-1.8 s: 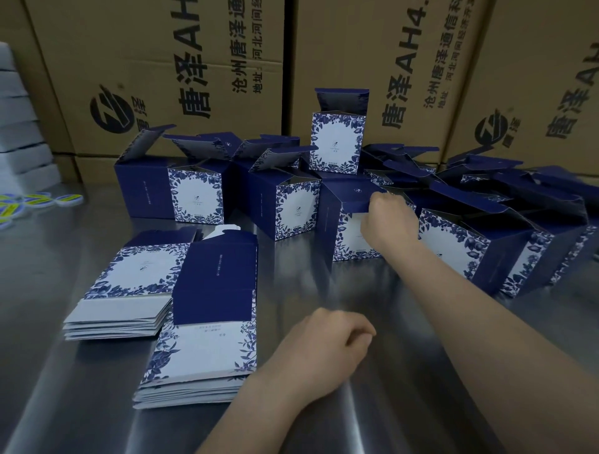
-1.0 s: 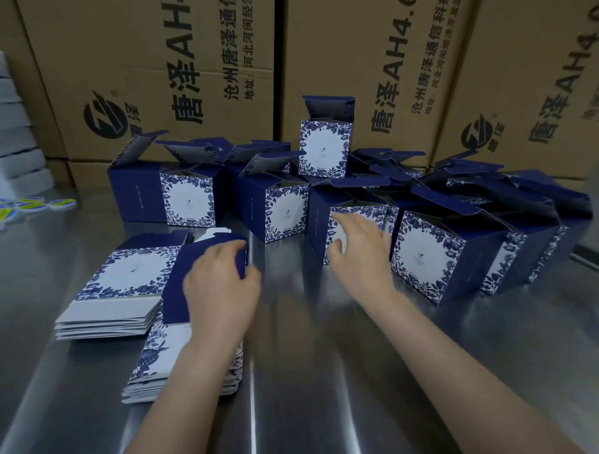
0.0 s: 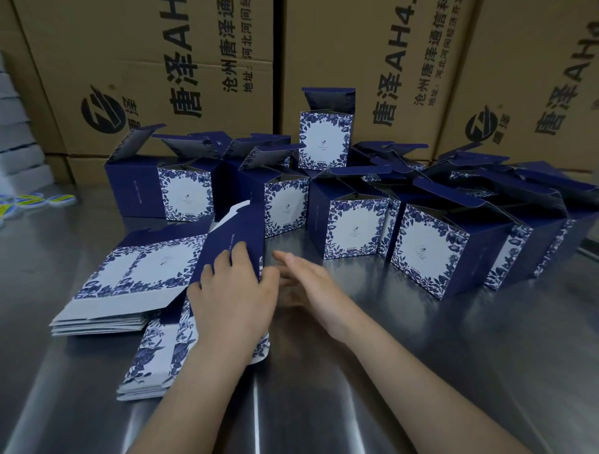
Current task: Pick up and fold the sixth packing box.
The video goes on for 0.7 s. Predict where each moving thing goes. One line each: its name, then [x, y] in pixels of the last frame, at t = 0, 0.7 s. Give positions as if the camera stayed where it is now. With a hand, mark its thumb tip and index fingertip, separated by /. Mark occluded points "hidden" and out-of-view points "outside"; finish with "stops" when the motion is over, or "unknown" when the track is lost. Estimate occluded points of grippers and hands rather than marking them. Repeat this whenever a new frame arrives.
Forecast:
navy and white floral packing box: [195, 273] [249, 241]
left hand: [264, 261]/[239, 240] [233, 253]/[193, 224]
right hand: [281, 253]/[267, 253] [318, 246]/[305, 225]

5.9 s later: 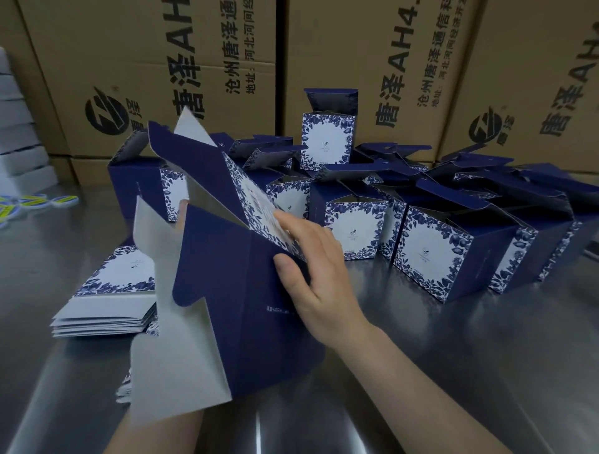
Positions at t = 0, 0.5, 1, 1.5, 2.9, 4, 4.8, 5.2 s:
navy and white floral packing box: [239, 276] [212, 233] [225, 200] [272, 209] [292, 214] [301, 229] [295, 240] [300, 245]
right hand: [279, 249]/[277, 210] [306, 242]/[297, 203] [310, 223]/[309, 180] [328, 221]/[312, 198] [339, 224]/[346, 204] [340, 221]/[346, 174] [326, 224]/[347, 187] [329, 230]/[338, 198]

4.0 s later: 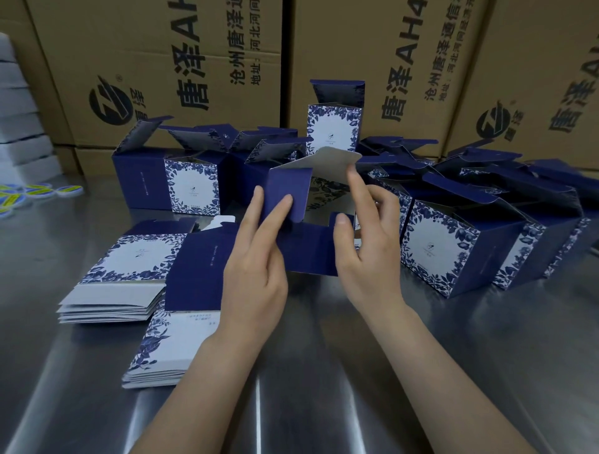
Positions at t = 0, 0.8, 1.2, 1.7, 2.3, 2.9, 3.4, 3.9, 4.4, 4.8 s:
navy and white floral packing box: [307, 220] [300, 231] [305, 237] [300, 237] [299, 243] [296, 249] [304, 235] [307, 228] [299, 223] [302, 225]
left hand: [267, 242]/[287, 195] [265, 231]/[272, 207] [268, 228]/[274, 206] [261, 223]/[246, 191] [250, 218]/[243, 195] [242, 214]/[241, 196] [261, 216]/[251, 182] [263, 217]/[245, 178] [254, 215]/[240, 179] [262, 219]/[244, 178]
right hand: [346, 213]/[353, 165] [332, 216]/[353, 179] [334, 222]/[345, 189] [332, 214]/[341, 179] [337, 212]/[342, 184] [338, 212]/[334, 187] [344, 212]/[347, 177] [343, 216]/[360, 173] [339, 216]/[349, 174] [339, 219]/[346, 174]

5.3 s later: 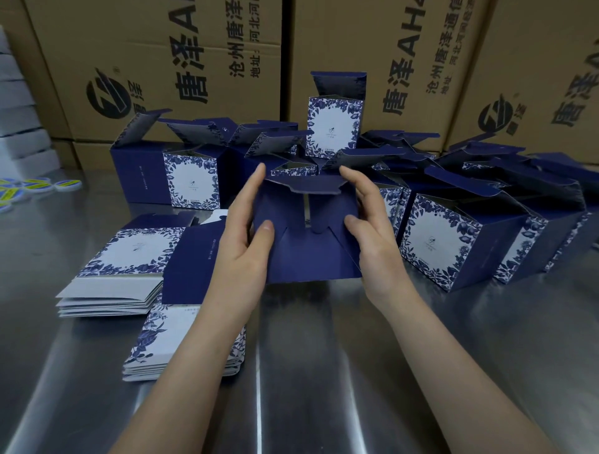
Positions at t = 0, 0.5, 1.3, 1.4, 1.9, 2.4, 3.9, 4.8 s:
navy and white floral packing box: [307, 229] [305, 238] [293, 255] [292, 256] [293, 257] [293, 256] [303, 254] [304, 255]
left hand: [269, 223]/[262, 164] [268, 210]/[268, 190] [284, 226]/[287, 221] [284, 227]/[285, 222] [292, 234]/[297, 226] [287, 232]/[282, 226] [289, 239]/[285, 203] [287, 238]/[281, 194]
right hand: [347, 222]/[339, 170] [331, 212]/[334, 185] [316, 224]/[320, 222] [316, 224]/[319, 222] [299, 236]/[305, 227] [311, 229]/[312, 223] [307, 242]/[322, 202] [304, 241]/[323, 202]

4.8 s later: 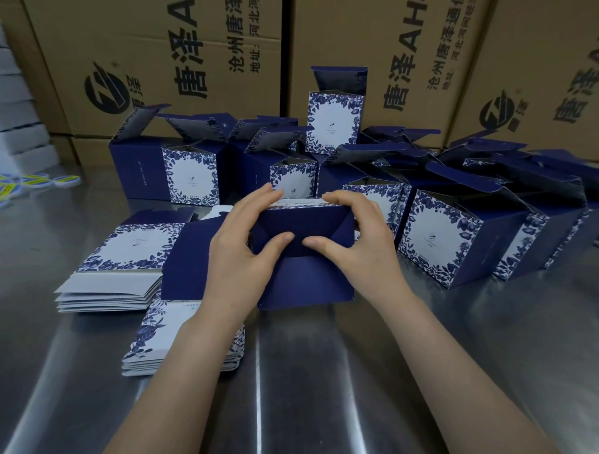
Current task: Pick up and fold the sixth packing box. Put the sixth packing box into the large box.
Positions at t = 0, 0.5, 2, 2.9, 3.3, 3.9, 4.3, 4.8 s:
navy and white floral packing box: [303, 251] [305, 244] [294, 197] [285, 220] [293, 220] [296, 208] [299, 205] [313, 217]
left hand: [286, 234]/[281, 189] [279, 218]/[276, 182] [220, 193]/[223, 192] [264, 212]/[218, 165] [281, 216]/[231, 178] [264, 250]/[246, 195] [269, 250]/[253, 205] [267, 258]/[267, 224]
right hand: [304, 236]/[323, 197] [305, 237]/[317, 188] [370, 186]/[343, 192] [332, 207]/[339, 178] [328, 212]/[336, 182] [330, 239]/[336, 190] [323, 242]/[297, 224] [279, 244]/[283, 238]

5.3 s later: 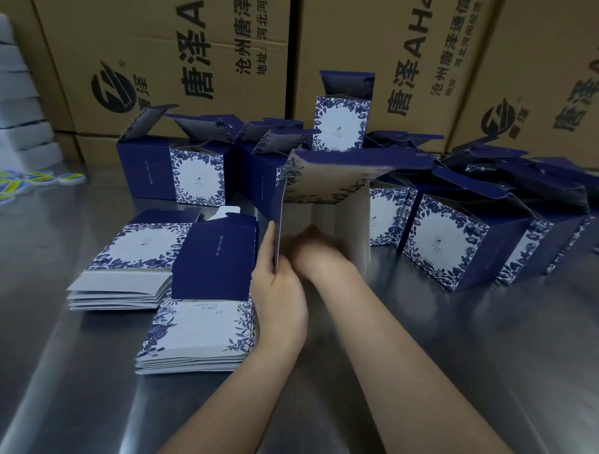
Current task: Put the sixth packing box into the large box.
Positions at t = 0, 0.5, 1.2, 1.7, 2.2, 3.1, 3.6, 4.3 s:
navy and white floral packing box: [324, 220] [320, 224] stops
right hand: [289, 248]/[298, 246] [284, 241]/[293, 244] [281, 253]/[279, 261] [288, 251]/[296, 250] [298, 247]/[315, 226] [279, 249]/[278, 257] [281, 249]/[281, 256] [282, 238]/[286, 256]

